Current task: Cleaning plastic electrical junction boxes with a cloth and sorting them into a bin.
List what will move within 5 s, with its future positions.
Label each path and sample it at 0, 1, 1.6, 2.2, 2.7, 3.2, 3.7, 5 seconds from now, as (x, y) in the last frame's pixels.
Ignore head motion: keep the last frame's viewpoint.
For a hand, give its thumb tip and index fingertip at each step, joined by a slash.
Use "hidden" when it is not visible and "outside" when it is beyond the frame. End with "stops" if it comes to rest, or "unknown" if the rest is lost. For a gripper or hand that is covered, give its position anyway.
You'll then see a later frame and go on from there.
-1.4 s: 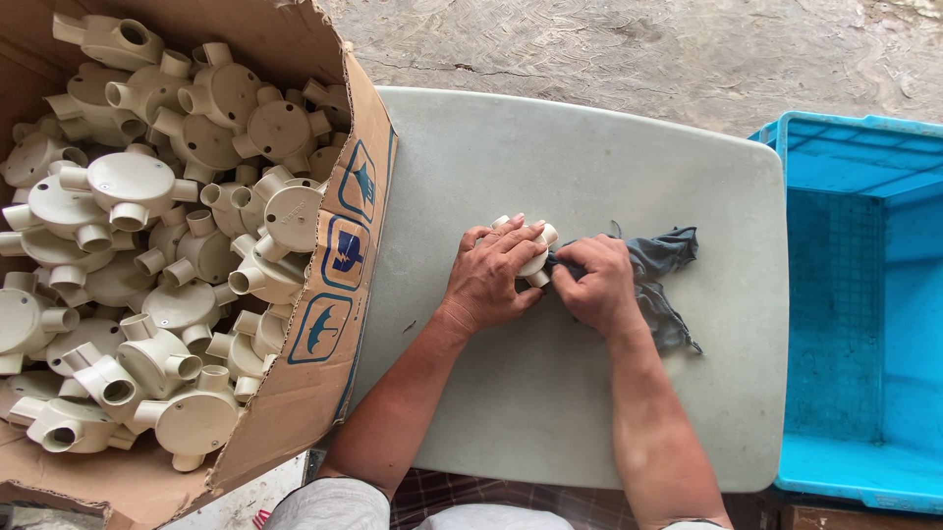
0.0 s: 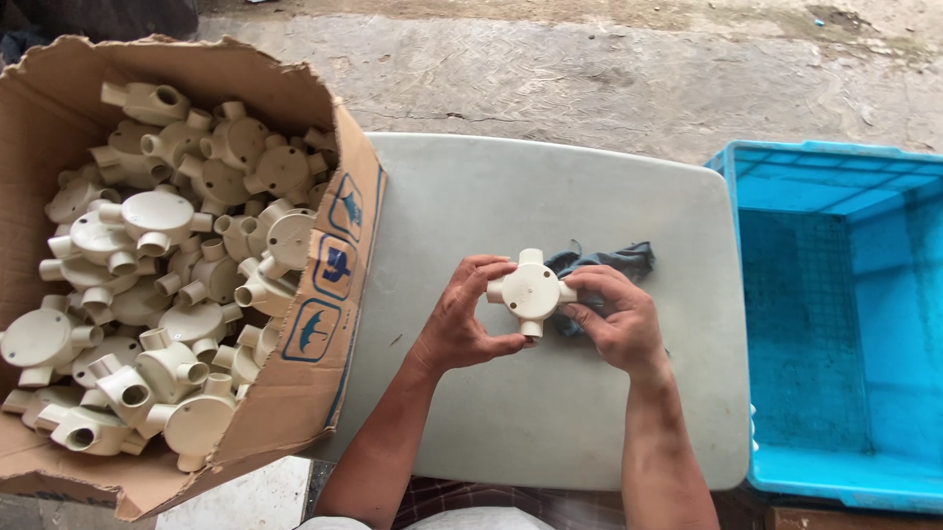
white four-way junction box: (530, 291) (938, 401) outside (884, 441) (797, 430) (782, 433) (804, 435) (813, 465)
left hand: (529, 343)/(516, 268) (832, 420)/(892, 365) (899, 467)/(930, 420) (814, 428)/(817, 413) (746, 422)/(742, 410) (730, 414)/(723, 416) (757, 409)/(749, 407) (582, 375)/(591, 342)
right hand: (563, 306)/(567, 283) (889, 427)/(924, 421) outside (897, 460)/(880, 457) (798, 453)/(797, 454) (787, 450)/(784, 452) (816, 446)/(811, 432) (614, 385)/(626, 365)

